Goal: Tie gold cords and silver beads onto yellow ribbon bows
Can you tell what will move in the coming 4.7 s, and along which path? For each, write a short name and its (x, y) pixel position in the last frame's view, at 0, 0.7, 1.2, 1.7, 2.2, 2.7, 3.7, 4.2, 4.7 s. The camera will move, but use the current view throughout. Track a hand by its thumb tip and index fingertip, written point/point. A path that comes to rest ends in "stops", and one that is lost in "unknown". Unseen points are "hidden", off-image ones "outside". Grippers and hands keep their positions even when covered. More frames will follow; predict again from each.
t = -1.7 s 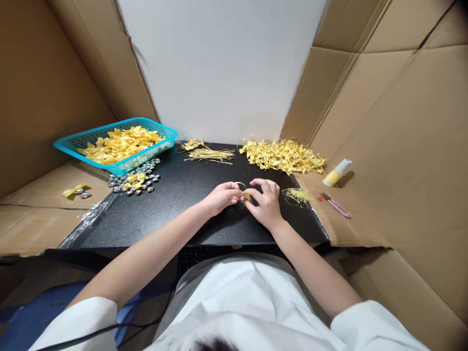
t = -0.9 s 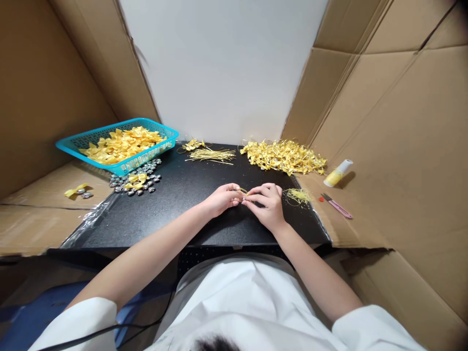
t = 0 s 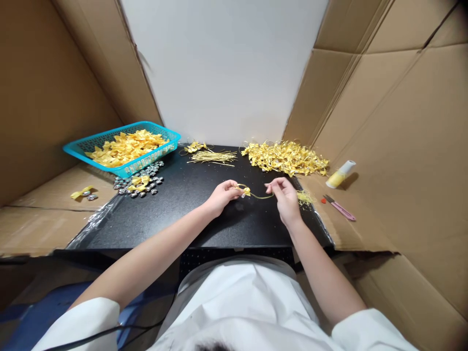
left hand: (246, 193)/(237, 188) (246, 192)/(238, 188) (246, 192)/(237, 188) (247, 194)/(238, 190) (248, 196)/(240, 193) (247, 193)/(246, 191) (251, 196)/(247, 191) (247, 191)/(247, 189) (249, 192)/(244, 187)
right hand: (272, 182)/(271, 186) (258, 190)/(258, 196) (270, 175)/(269, 179) (304, 124)/(299, 133) (316, 120)/(311, 129) (251, 192)/(246, 188) (253, 197)/(249, 200) stops

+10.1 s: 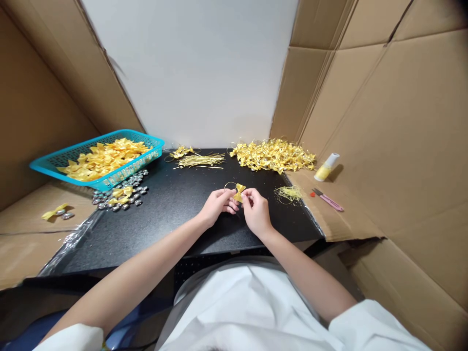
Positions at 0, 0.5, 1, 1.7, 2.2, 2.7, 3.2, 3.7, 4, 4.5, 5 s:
right hand: (243, 195)/(241, 198) (244, 196)/(241, 198) (244, 197)/(241, 201) (242, 197)/(240, 199) (241, 197)/(238, 201) (239, 196)/(236, 194) (241, 195)/(240, 196) (242, 194)/(240, 196) (248, 191)/(246, 191) (234, 202)/(237, 205) (236, 200)/(237, 208)

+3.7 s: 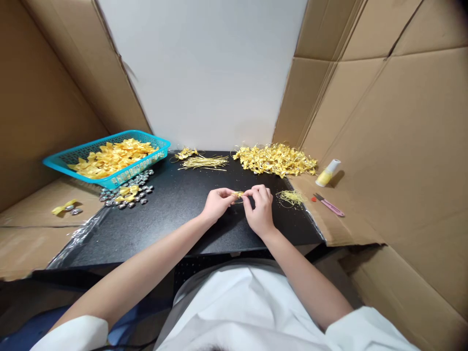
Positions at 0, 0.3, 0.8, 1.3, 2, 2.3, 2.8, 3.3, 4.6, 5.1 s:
left hand: (241, 195)/(238, 197) (239, 195)/(237, 197) (240, 194)/(237, 195) (242, 196)/(239, 197) (231, 192)/(230, 194) (234, 193)/(233, 195) (234, 194)/(235, 196) (237, 192)/(236, 194) (242, 200)/(239, 201) (241, 202)/(238, 202)
right hand: (245, 196)/(244, 198) (252, 193)/(249, 193) (237, 204)/(239, 206) (239, 202)/(240, 209) (280, 188)/(270, 200) (248, 199)/(248, 205) (243, 204)/(242, 208) (242, 206)/(242, 212) (248, 212)/(248, 218) (247, 215)/(247, 220)

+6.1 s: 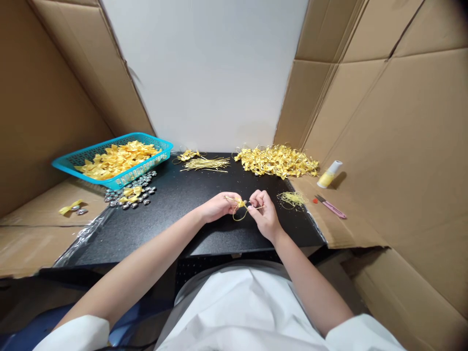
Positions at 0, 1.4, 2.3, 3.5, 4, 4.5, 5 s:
yellow ribbon bow with gold cord: (241, 204) (241, 201) (233, 183) (233, 190) (236, 198) (234, 202) (231, 204)
left hand: (242, 204)/(239, 204) (240, 201)/(238, 202) (230, 185)/(229, 184) (233, 190)/(231, 191) (234, 197)/(232, 200) (233, 195)/(224, 192) (229, 178)/(228, 187)
right hand: (250, 206)/(260, 208) (237, 208)/(242, 212) (237, 207)/(237, 207) (248, 199)/(254, 214) (263, 190)/(260, 201) (246, 176)/(249, 187) (223, 172)/(231, 180)

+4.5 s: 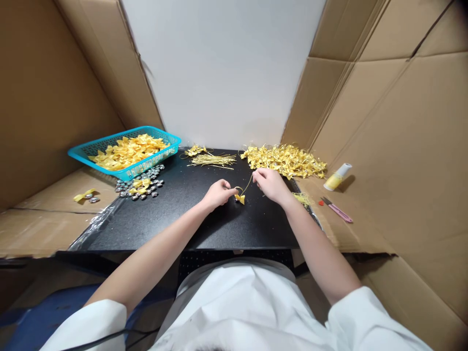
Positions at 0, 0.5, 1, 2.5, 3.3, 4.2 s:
yellow ribbon bow with gold cord: (240, 199) (237, 201) (227, 192) (230, 198) (244, 182) (238, 192)
left hand: (239, 192)/(229, 189) (237, 175)/(234, 184) (232, 172)/(233, 171) (232, 181)/(235, 186) (238, 192)/(244, 178) (232, 186)/(236, 185)
right hand: (253, 174)/(256, 185) (231, 169)/(238, 177) (238, 180)/(241, 187) (233, 182)/(233, 184) (255, 165)/(260, 169) (250, 167)/(255, 171)

